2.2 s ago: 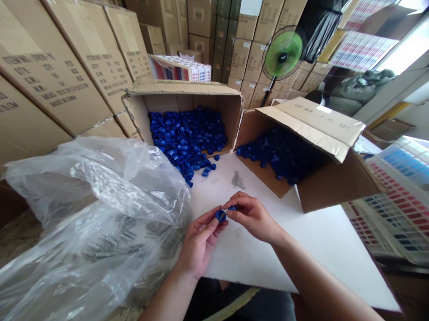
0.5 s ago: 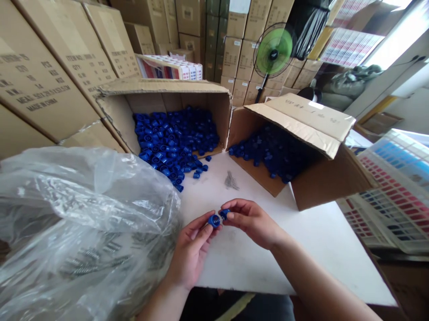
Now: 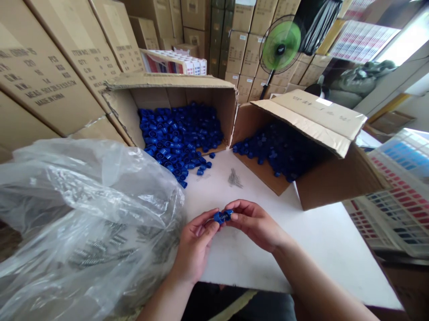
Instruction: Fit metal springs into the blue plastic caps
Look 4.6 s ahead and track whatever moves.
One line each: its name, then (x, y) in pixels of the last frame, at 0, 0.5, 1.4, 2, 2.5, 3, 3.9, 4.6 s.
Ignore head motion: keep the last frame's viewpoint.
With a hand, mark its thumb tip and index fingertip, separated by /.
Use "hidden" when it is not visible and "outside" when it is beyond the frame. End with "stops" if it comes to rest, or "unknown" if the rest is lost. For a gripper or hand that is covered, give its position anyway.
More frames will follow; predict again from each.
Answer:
blue plastic cap: (219, 218) (221, 219) (257, 235) hidden hidden hidden hidden hidden
blue plastic cap: (229, 214) (229, 217) (261, 231) hidden hidden hidden hidden hidden
blue plastic cap: hidden hidden hidden hidden hidden (219, 220) (209, 219) (206, 220)
left hand: (218, 223)/(216, 210) (221, 226)/(221, 212) (230, 232)/(228, 221) (234, 232)/(230, 225) (231, 232)/(229, 225) (221, 229)/(218, 211) (207, 224)/(204, 211) (206, 225)/(204, 212)
right hand: (235, 216)/(227, 210) (232, 222)/(226, 214) (262, 235)/(254, 228) (353, 233)/(355, 229) (265, 176)/(263, 175) (228, 211)/(221, 223) (217, 213)/(210, 210) (212, 188)/(204, 186)

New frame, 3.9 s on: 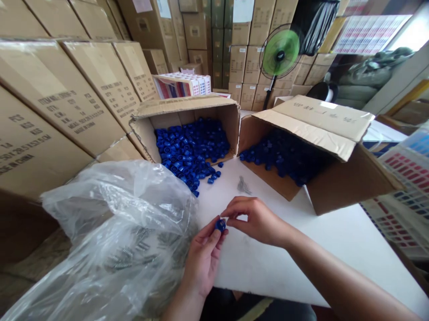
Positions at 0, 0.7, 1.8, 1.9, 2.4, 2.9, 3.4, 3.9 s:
blue plastic cap: (221, 226) (218, 227) (228, 226) (228, 227) (228, 230) (229, 231) (234, 226) (253, 227)
small metal spring: (223, 219) (220, 226) (229, 225) (229, 226) (230, 228) hidden hidden hidden
blue plastic cap: hidden hidden (234, 218) (234, 219) (235, 224) (237, 223) (240, 223) (255, 224)
left hand: (219, 231)/(216, 219) (218, 231)/(215, 220) (228, 230)/(227, 219) (228, 230)/(228, 219) (229, 233)/(228, 223) (230, 235)/(229, 225) (236, 235)/(234, 223) (245, 250)/(234, 220)
right hand: (227, 220)/(221, 217) (221, 196)/(214, 194) (238, 217)/(231, 213) (238, 217)/(231, 214) (237, 221)/(231, 219) (240, 217)/(233, 219) (241, 232)/(235, 223) (258, 228)/(252, 216)

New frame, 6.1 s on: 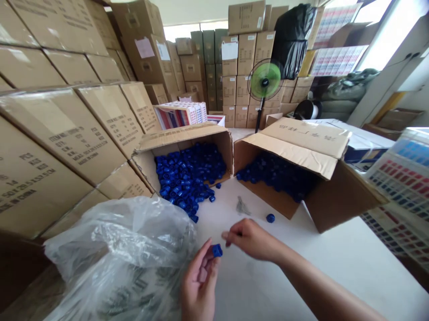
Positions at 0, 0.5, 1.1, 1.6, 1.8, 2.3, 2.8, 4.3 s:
blue plastic cap: (217, 251) (213, 251) (221, 246) (227, 246) (225, 246) (228, 248) (230, 245) (242, 265)
blue plastic cap: hidden hidden (260, 231) (252, 245) (249, 247) (255, 228) (244, 240) (244, 262)
small metal spring: hidden hidden (240, 224) (229, 242) (229, 243) (229, 247) (231, 245) hidden
left hand: (219, 257)/(213, 242) (212, 259)/(210, 246) (218, 247)/(218, 235) (226, 252)/(223, 238) (224, 254)/(221, 238) (227, 254)/(224, 239) (229, 252)/(226, 238) (242, 264)/(229, 239)
right hand: (222, 232)/(229, 242) (208, 201)/(205, 201) (242, 226)/(241, 219) (232, 244)/(230, 239) (229, 249)/(226, 244) (253, 234)/(252, 225) (250, 246)/(243, 235) (247, 277)/(235, 264)

